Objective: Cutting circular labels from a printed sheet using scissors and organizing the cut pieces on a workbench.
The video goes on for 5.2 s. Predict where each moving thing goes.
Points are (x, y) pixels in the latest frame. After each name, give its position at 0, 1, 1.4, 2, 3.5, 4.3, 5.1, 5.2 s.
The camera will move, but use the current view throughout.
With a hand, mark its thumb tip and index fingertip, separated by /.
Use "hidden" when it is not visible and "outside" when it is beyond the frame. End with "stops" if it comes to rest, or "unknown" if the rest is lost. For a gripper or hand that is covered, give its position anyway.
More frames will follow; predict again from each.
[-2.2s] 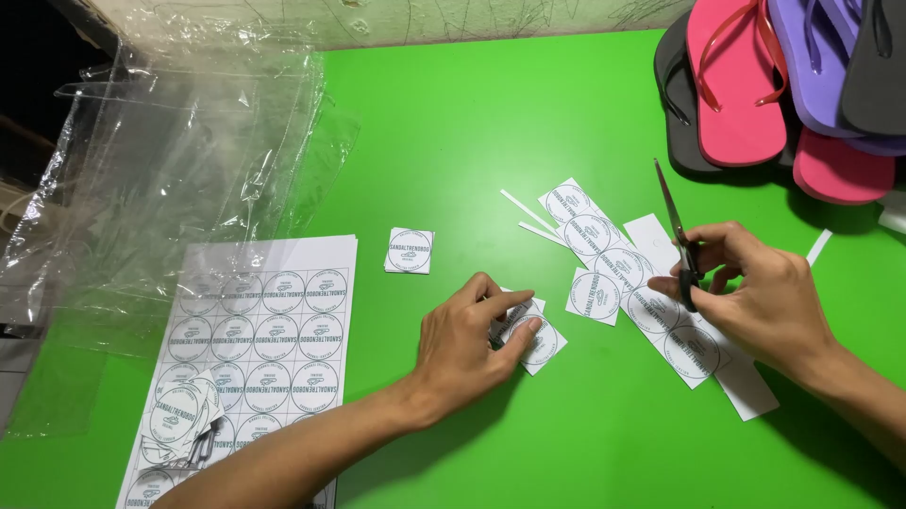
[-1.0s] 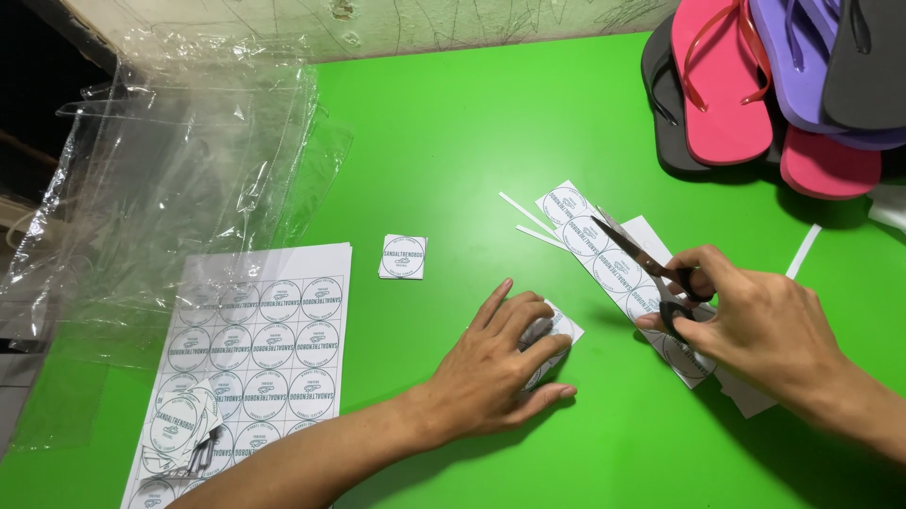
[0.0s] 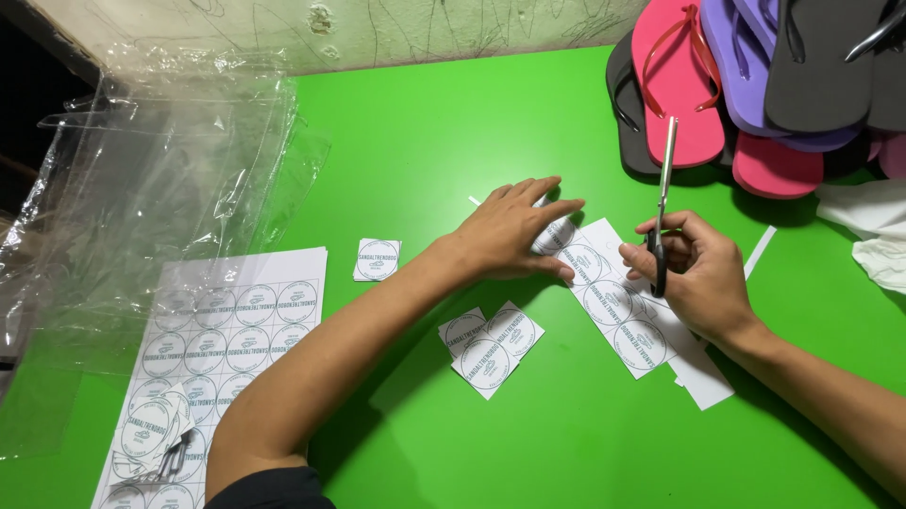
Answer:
black-handled scissors: (660, 226) (656, 225) (666, 242) (651, 268) (594, 351) (593, 360) stops
printed label strip: (596, 290) (594, 298) (612, 309) (552, 322) (500, 341) (496, 361) (499, 371) (499, 371)
left hand: (571, 283)/(582, 202) (555, 220)/(557, 215) (593, 229)/(592, 198) (567, 304)/(560, 306) (513, 320)/(523, 328) (527, 335)/(540, 338) (528, 340)/(540, 349) (529, 340)/(541, 349)
right hand: (624, 253)/(640, 232) (622, 254)/(635, 233) (617, 280)/(641, 244) (592, 318)/(606, 294) (597, 397)/(600, 363) (597, 402)/(594, 370) stops

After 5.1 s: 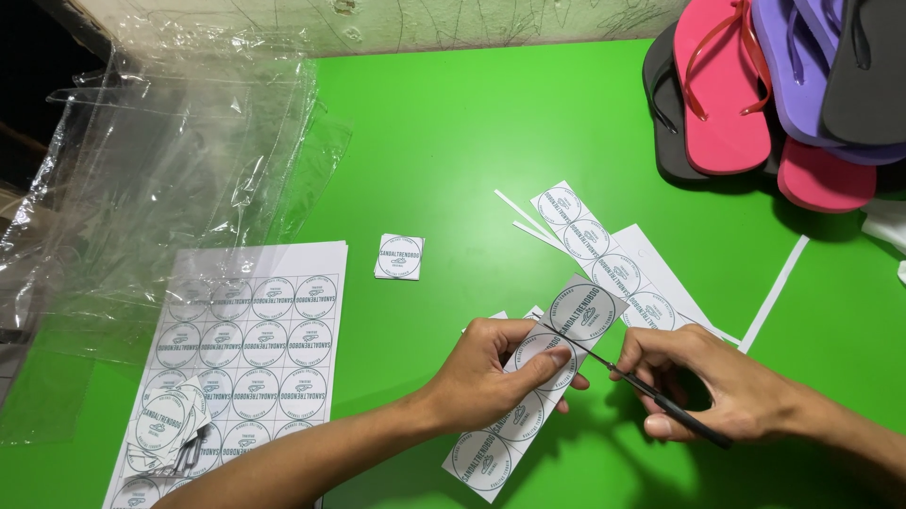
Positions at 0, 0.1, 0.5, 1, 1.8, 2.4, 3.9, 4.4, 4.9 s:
left hand: (569, 355)/(578, 363) (569, 355)/(579, 363) (568, 354)/(577, 362) (567, 355)/(577, 360) (567, 355)/(577, 359) (566, 355)/(577, 358) (556, 341)/(569, 358) stops
right hand: (640, 427)/(632, 390) (640, 428)/(632, 390) (638, 428)/(634, 388) (642, 428)/(635, 391) (643, 429)/(640, 394) (642, 428)/(641, 394) (644, 423)/(645, 392) stops

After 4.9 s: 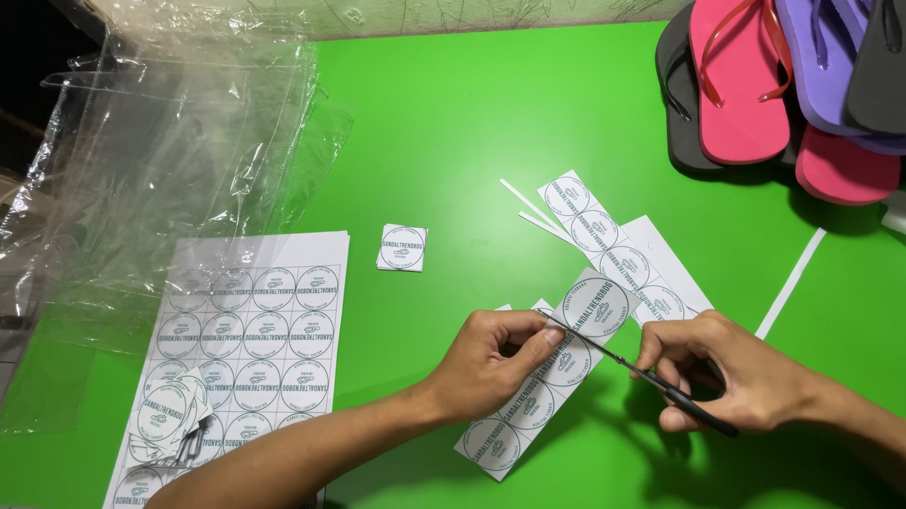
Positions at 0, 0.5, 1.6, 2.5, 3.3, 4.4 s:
black-handled scissors: (640, 372) (640, 377) (639, 375) (640, 375) (643, 337) (645, 343)
printed label strip: (546, 375) (550, 383) (552, 386) (549, 386) (542, 407) (537, 315)
left hand: (563, 338)/(569, 361) (569, 345)/(579, 364) (569, 344)/(582, 359) (569, 344)/(578, 363) (573, 342)/(578, 359) (544, 314)/(556, 310)
right hand: (656, 424)/(658, 391) (656, 428)/(652, 395) (658, 428)/(657, 396) (658, 428)/(658, 396) (640, 389)/(649, 354) (655, 387)/(636, 347)

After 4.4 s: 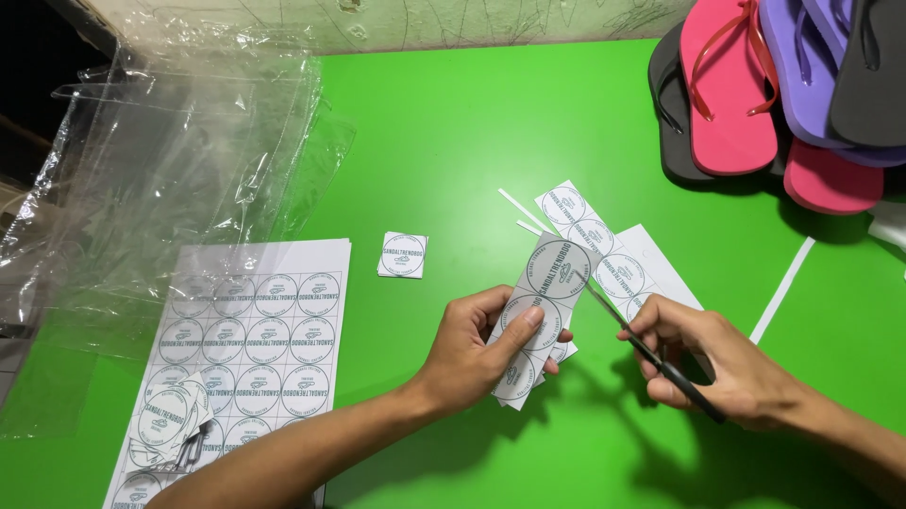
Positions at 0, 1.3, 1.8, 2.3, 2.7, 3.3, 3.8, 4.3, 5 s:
black-handled scissors: (641, 348) (633, 371) stops
printed label strip: (535, 320) (556, 349) stops
left hand: (542, 317)/(554, 315) (564, 345)/(573, 356) (561, 345)/(575, 348) (560, 344)/(574, 348) (560, 343)/(574, 347) (560, 343)/(574, 347) (557, 341)/(574, 347) (553, 332)/(575, 347) (553, 333)/(575, 345)
right hand: (651, 391)/(632, 352) (651, 419)/(633, 382) (643, 422)/(641, 386) (645, 420)/(642, 387) (648, 423)/(642, 388) (648, 423)/(646, 388) stops

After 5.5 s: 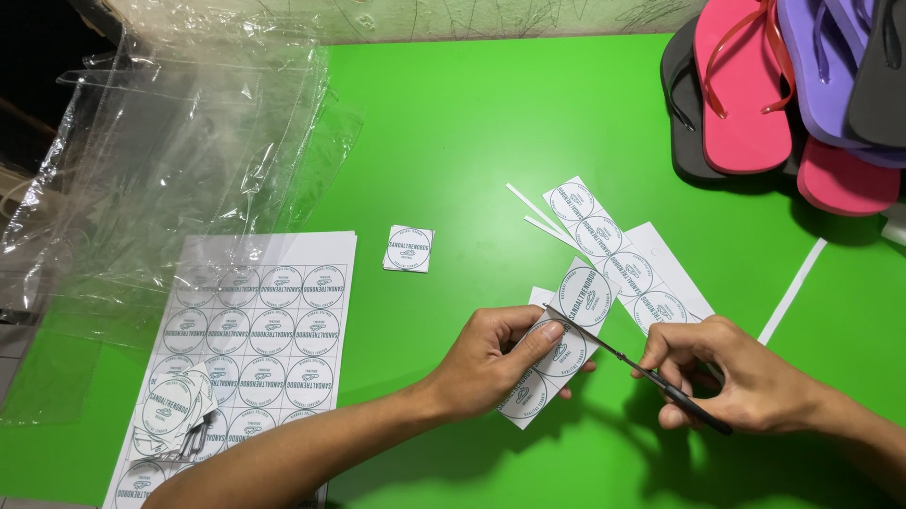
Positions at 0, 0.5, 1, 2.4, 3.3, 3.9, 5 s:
black-handled scissors: (638, 369) (640, 368) (647, 340) (636, 379) stops
printed label strip: (558, 345) (555, 351) (552, 377) (548, 334) stops
left hand: (562, 331)/(583, 346) (561, 331)/(579, 350) (571, 337)/(570, 363) (570, 338)/(586, 330) (573, 341)/(589, 340) (572, 343)/(588, 334) (572, 342)/(588, 333)
right hand: (652, 423)/(656, 389) (652, 423)/(655, 389) (643, 393)/(643, 354) (643, 429)/(625, 376) (636, 428)/(626, 377) (629, 425)/(628, 382) (635, 423)/(633, 389)

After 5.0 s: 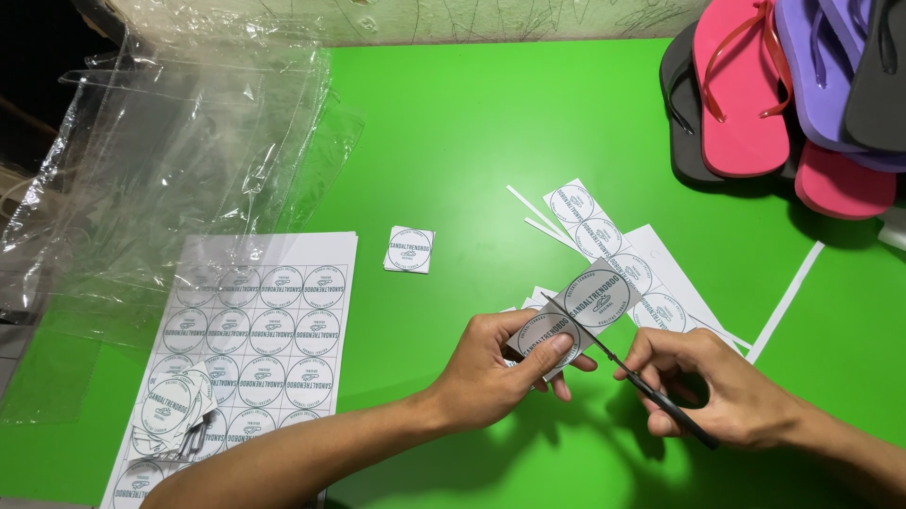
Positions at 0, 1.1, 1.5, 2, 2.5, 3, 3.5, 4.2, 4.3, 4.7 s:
black-handled scissors: (633, 376) (632, 374) (631, 375) (631, 373) (631, 374) (631, 374) (630, 372) (627, 367) (630, 363) (691, 285)
printed label strip: (548, 341) (547, 337) (548, 340) (550, 340) (549, 341) (551, 342) (550, 341) (547, 339) (545, 336) (533, 327)
left hand: (571, 341)/(587, 333) (570, 341)/(586, 330) (555, 323)/(564, 334) (557, 323)/(563, 337) (556, 326)/(565, 337) (555, 325)/(564, 339) (555, 325)/(564, 337) (553, 320)/(559, 338) (551, 317)/(555, 334) (549, 325)/(542, 299)
right hand: (634, 423)/(632, 390) (634, 423)/(634, 390) (633, 424)/(637, 391) (635, 426)/(635, 392) (637, 425)/(640, 391) (637, 426)/(641, 392) (637, 426)/(641, 390) (633, 422)/(638, 387) (633, 411)/(640, 380) (687, 339)/(676, 299)

